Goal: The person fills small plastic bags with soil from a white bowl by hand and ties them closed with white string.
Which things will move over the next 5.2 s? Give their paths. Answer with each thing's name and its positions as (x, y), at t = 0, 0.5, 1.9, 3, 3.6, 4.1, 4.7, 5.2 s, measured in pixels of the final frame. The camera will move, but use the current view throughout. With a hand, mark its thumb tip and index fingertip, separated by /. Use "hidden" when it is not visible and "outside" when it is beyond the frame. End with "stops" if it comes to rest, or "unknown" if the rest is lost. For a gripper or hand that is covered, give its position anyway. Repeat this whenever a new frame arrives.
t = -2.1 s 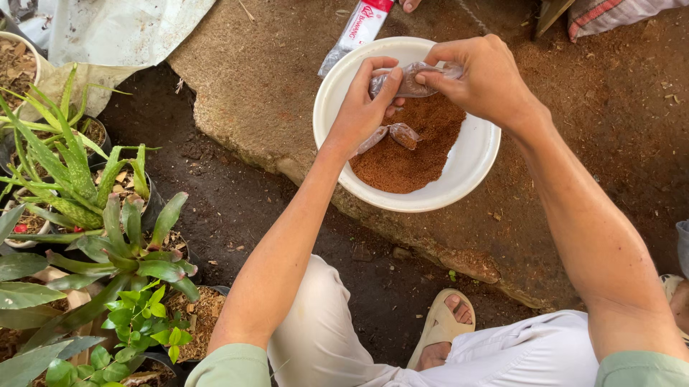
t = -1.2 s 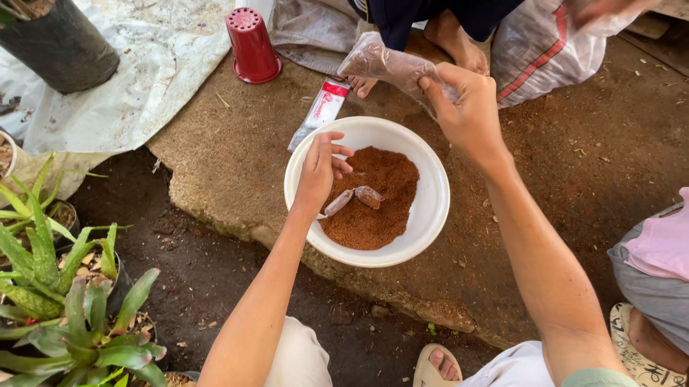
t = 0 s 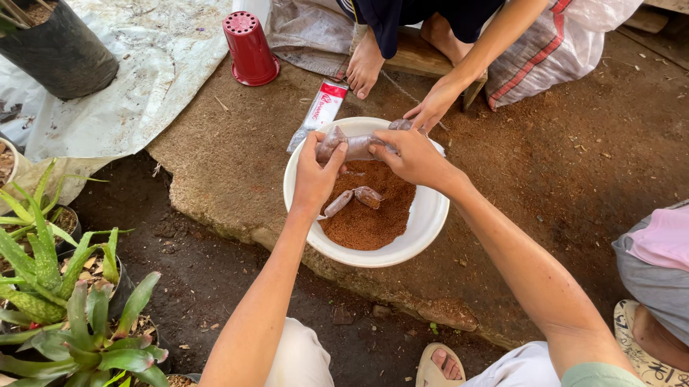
large clear plastic bag of soil: (353, 147) (352, 138) (363, 150) (370, 129) (365, 136) (377, 134) (372, 108) (357, 125)
left hand: (345, 144)/(337, 146) (346, 143)/(341, 127) (353, 141)/(345, 130) (358, 132)/(375, 131) (349, 125)/(377, 131) (351, 127)/(384, 137) (328, 121)/(341, 132) (351, 134)/(363, 123)
right hand: (371, 150)/(375, 147) (370, 144)/(364, 147) (368, 133)/(375, 146) (385, 110)/(362, 123) (376, 117)/(377, 150) (397, 103)/(362, 111) (374, 118)/(393, 127) (361, 127)/(364, 121)

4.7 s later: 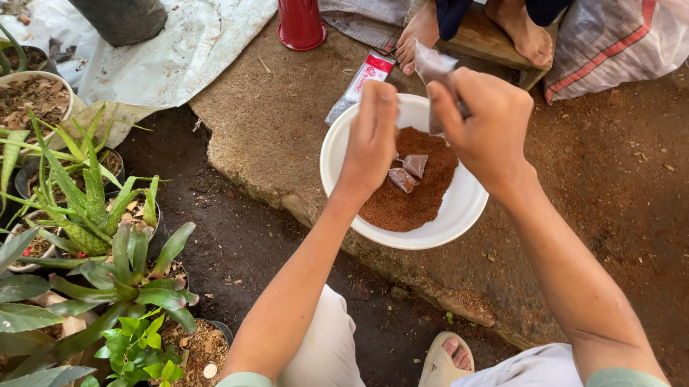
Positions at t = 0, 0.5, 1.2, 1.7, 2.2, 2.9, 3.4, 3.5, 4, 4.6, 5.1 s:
large clear plastic bag of soil: (436, 81) (416, 98) (442, 114) (430, 109) (425, 108) (524, 211) (521, 211) (519, 214) (522, 223) (474, 184) (499, 176)
left hand: (387, 90)/(396, 105) (409, 108)/(421, 97) (424, 112)/(439, 134) (409, 96)/(433, 106) (395, 88)/(429, 94) (499, 176)/(535, 187) (496, 173)/(528, 189) (503, 175)/(530, 197) (520, 189)/(533, 210) (439, 174)/(456, 171) (473, 168)/(486, 170)
right hand: (436, 92)/(455, 105) (420, 101)/(424, 94) (475, 87)/(436, 111) (429, 110)/(411, 123) (461, 84)/(426, 137) (551, 209)/(524, 236) (540, 208)/(520, 237) (530, 209)/(521, 242) (544, 202)/(527, 234) (515, 206)/(511, 202) (532, 198)/(529, 203)

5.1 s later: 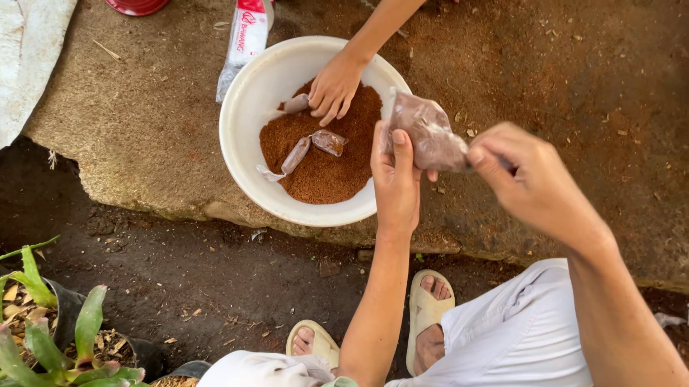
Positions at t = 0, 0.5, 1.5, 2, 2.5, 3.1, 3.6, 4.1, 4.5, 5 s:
large clear plastic bag of soil: (426, 134) (445, 135) (436, 127) (439, 136) (440, 137) (538, 145) (517, 146) (456, 168) (455, 176) (449, 164)
left hand: (394, 133)/(408, 126) (414, 132)/(431, 126) (454, 149)/(435, 118) (451, 156)/(434, 106) (427, 137)/(438, 129) (368, 119)/(383, 110) (455, 171)/(438, 115) (472, 188)/(462, 149) (479, 190)/(464, 143) (471, 182)/(453, 152)
right hand: (471, 156)/(468, 158) (490, 144)/(486, 133) (487, 146)/(488, 141) (481, 153)/(472, 154) (465, 145)/(469, 150) (586, 141)/(593, 128) (520, 137)/(525, 135) (473, 130)/(491, 156) (439, 140)/(473, 159) (466, 132)/(474, 152)

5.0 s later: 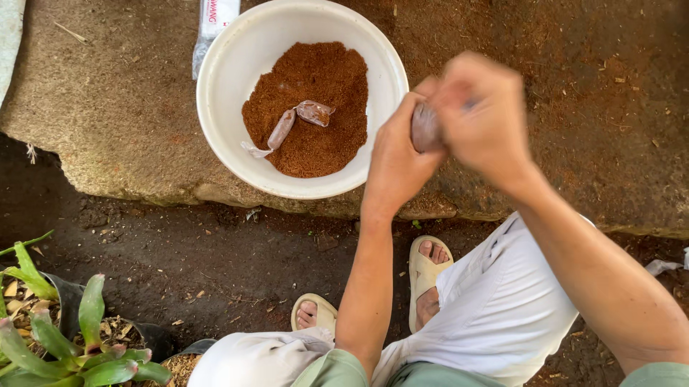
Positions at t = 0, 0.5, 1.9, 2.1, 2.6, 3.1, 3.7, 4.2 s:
large clear plastic bag of soil: (427, 127) (397, 121) (430, 127) (431, 127) (426, 128) (419, 129) (458, 149) (448, 131)
left hand: (454, 143)/(433, 112) (413, 138)/(397, 128) (418, 110)/(415, 106) (429, 111)/(423, 109) (425, 113)/(421, 109) (419, 115)/(413, 110) (482, 172)/(472, 121) (477, 152)/(457, 106)
right hand: (442, 88)/(453, 111) (485, 54)/(502, 20) (445, 98)/(451, 98) (446, 99)/(445, 97) (445, 96)/(444, 89) (440, 123)/(436, 98) (490, 68)/(479, 120) (554, 47)/(513, 108)

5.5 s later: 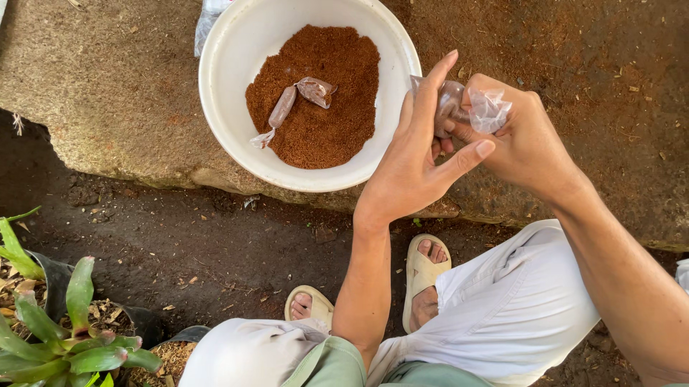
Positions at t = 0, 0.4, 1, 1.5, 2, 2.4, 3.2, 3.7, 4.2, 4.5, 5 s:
large clear plastic bag of soil: (447, 105) (440, 103) (451, 106) (424, 103) (429, 100) (423, 103) (437, 100) (430, 121) (419, 114) (414, 106) (419, 106)
left hand: (488, 146)/(443, 62) (419, 89)/(435, 70) (434, 97)/(449, 83) (395, 86)/(420, 94) (431, 92)/(438, 86) (397, 85)/(426, 94) (423, 94)/(423, 64) (457, 135)/(444, 98) (446, 139)/(431, 84) (442, 135)/(424, 74) (448, 136)/(426, 71)
right hand: (449, 127)/(457, 126) (460, 111)/(475, 106) (449, 89)/(455, 104) (430, 114)/(442, 111) (438, 88)/(447, 101) (424, 123)/(444, 125) (471, 57)/(472, 93) (492, 45)/(477, 85) (450, 90)/(446, 93) (464, 82)/(455, 87) (487, 78)/(483, 128)

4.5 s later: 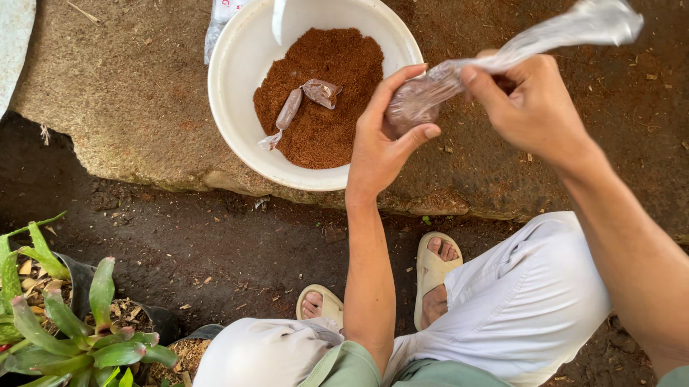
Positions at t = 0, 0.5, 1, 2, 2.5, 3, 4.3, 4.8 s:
large clear plastic bag of soil: (416, 103) (420, 103) (419, 104) (453, 118) (463, 120) (454, 118) (506, 96) (504, 122)
left hand: (444, 131)/(424, 70) (450, 131)/(426, 67) (451, 133)/(424, 72) (480, 140)/(463, 91) (486, 123)/(474, 113) (468, 113)/(477, 120) (511, 106)/(505, 122) (509, 135)/(503, 148)
right hand: (465, 76)/(457, 82) (487, 71)/(486, 122) (488, 54)/(488, 74) (501, 42)/(494, 97) (503, 27)/(498, 71) (464, 82)/(457, 88) outside/(548, 14) (556, 2)/(556, 24)

